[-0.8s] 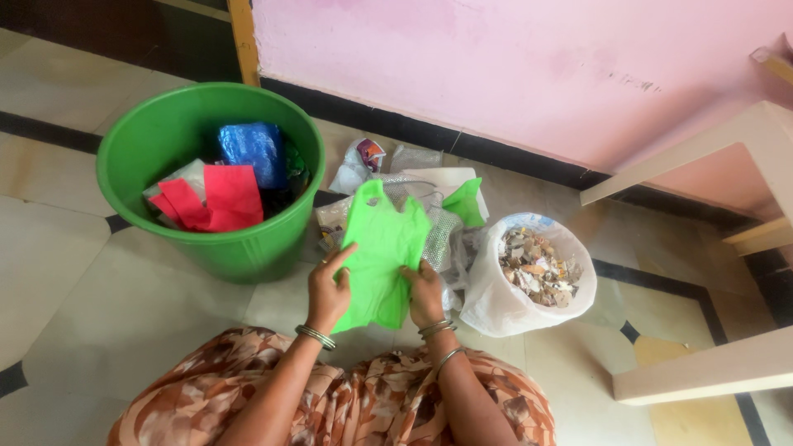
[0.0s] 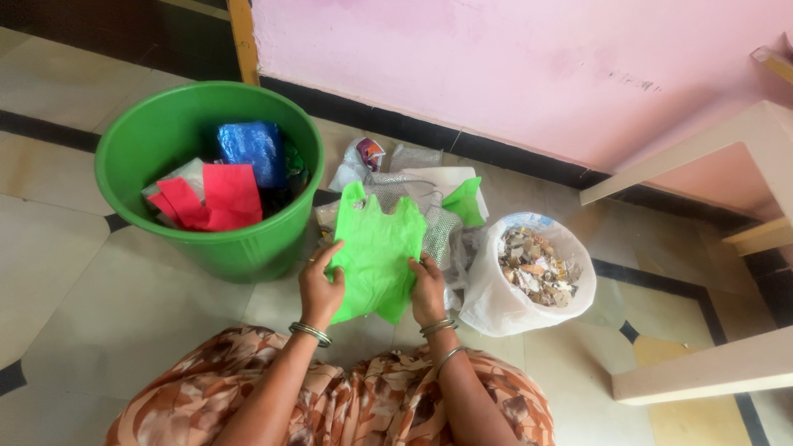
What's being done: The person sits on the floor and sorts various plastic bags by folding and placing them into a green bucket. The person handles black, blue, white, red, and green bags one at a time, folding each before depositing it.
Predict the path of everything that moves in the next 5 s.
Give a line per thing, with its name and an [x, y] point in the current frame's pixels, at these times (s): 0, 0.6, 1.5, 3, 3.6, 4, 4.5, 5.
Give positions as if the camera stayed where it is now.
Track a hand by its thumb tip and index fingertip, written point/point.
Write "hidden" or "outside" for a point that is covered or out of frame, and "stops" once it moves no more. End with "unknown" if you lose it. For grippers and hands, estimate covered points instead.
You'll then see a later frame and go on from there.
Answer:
light green carry bag: [375, 258] [368, 256] [350, 259] [374, 309] [369, 279] [373, 284] [377, 282] [370, 269]
left hand: [336, 269]/[339, 240] [370, 277]/[360, 252] [340, 260]/[330, 249] [356, 277]/[363, 275] [366, 280]/[360, 269] [358, 281]/[363, 267] [375, 280]/[369, 274] [365, 278]/[358, 264]
right hand: [412, 261]/[409, 254] [381, 270]/[376, 247] [386, 287]/[382, 276] [388, 281]/[390, 285] [415, 256]/[400, 242] [384, 274]/[382, 267] [389, 276]/[388, 278] [385, 268]/[385, 249]

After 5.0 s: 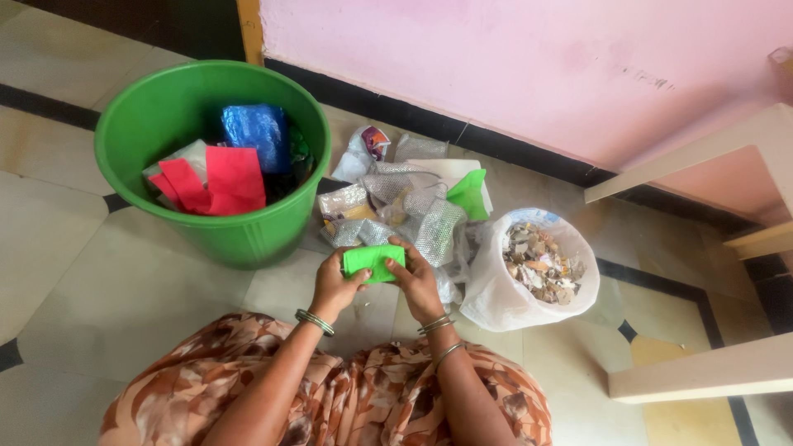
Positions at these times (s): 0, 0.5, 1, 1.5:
left hand: [368, 269]/[362, 256] [351, 254]/[360, 255] [364, 264]/[362, 261] [378, 271]/[370, 267]
right hand: [390, 260]/[391, 241] [385, 266]/[381, 258] [377, 274]/[375, 260] [374, 274]/[380, 248]

